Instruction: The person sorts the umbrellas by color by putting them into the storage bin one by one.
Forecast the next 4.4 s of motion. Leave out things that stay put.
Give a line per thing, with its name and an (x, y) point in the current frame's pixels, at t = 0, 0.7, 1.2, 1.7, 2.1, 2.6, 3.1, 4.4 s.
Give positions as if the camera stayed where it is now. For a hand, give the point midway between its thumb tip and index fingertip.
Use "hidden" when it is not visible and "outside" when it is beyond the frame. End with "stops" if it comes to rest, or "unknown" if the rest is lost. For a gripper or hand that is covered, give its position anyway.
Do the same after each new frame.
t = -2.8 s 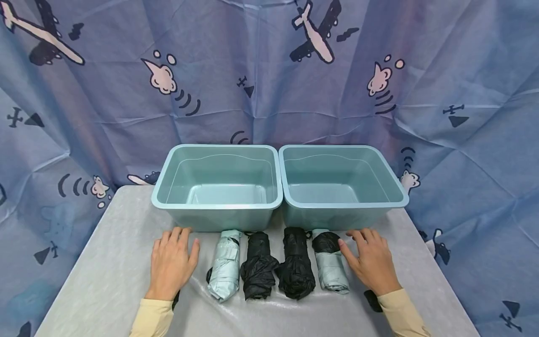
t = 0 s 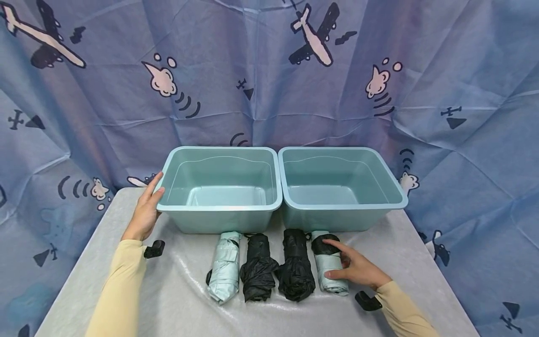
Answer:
mint folded umbrella with black band: (330, 264) (335, 260) (349, 243) (329, 234) (295, 214) (262, 192) (229, 175) (193, 170)
right hand: (332, 255) (337, 254) (355, 240) (333, 229) (300, 209) (266, 184) (232, 166) (195, 163)

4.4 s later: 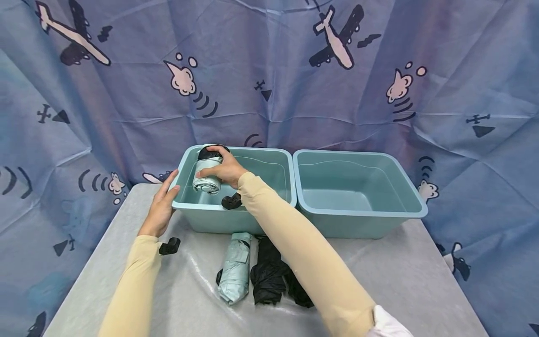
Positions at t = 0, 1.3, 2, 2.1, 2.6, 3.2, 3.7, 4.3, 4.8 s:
mint folded umbrella with black band: (209, 169) (204, 178) (203, 181) (203, 181) (199, 183) (205, 193) stops
right hand: (211, 162) (206, 171) (205, 173) (205, 173) (202, 176) (202, 169) (205, 165) (219, 158) (257, 178)

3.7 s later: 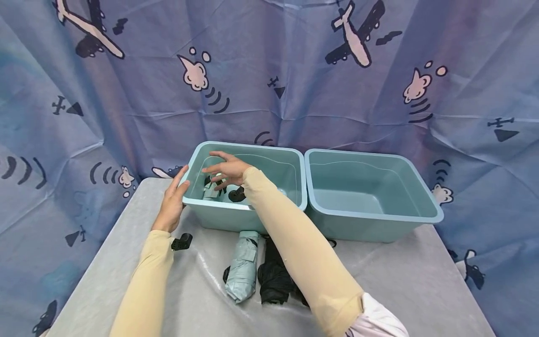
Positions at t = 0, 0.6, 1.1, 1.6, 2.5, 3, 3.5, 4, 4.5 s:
black folded umbrella: (299, 293) (299, 293) (299, 293) (299, 293) (299, 293) (299, 293) (353, 278) (344, 278) (351, 277)
right hand: (215, 161) (231, 155) (270, 178) (323, 211) (355, 252) (335, 257) (323, 257) (312, 258) (317, 259)

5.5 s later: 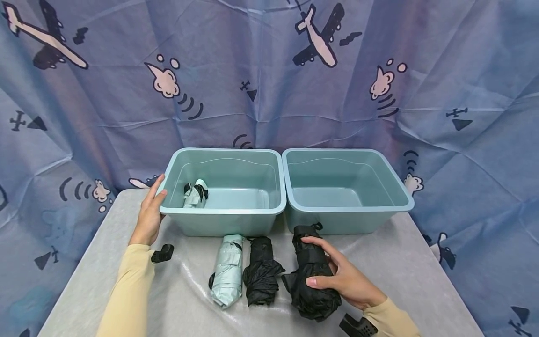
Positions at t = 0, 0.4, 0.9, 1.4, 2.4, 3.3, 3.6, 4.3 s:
black folded umbrella: (313, 273) (319, 272) (329, 250) (336, 203) (313, 177) (305, 183) (304, 185) (301, 188)
right hand: (313, 256) (319, 254) (329, 230) (335, 187) (308, 166) (300, 179) (298, 183) (299, 185)

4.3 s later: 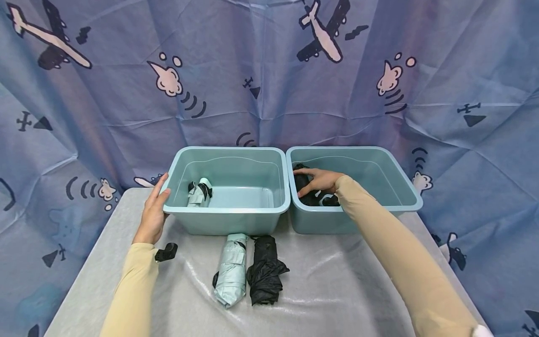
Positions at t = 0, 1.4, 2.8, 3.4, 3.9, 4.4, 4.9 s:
right hand: (303, 184) (308, 168) (309, 222) (294, 244) (278, 255) (263, 261) (259, 264)

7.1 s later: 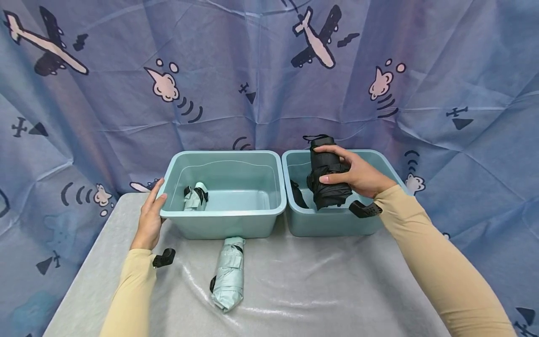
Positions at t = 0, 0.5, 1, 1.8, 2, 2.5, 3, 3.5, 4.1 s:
black folded umbrella: (328, 173) (324, 173) (320, 183) (315, 190) (314, 190) (313, 192) (314, 195) stops
right hand: (327, 165) (323, 166) (319, 177) (313, 189) (313, 190) (312, 191) (313, 190) (315, 188) (320, 190)

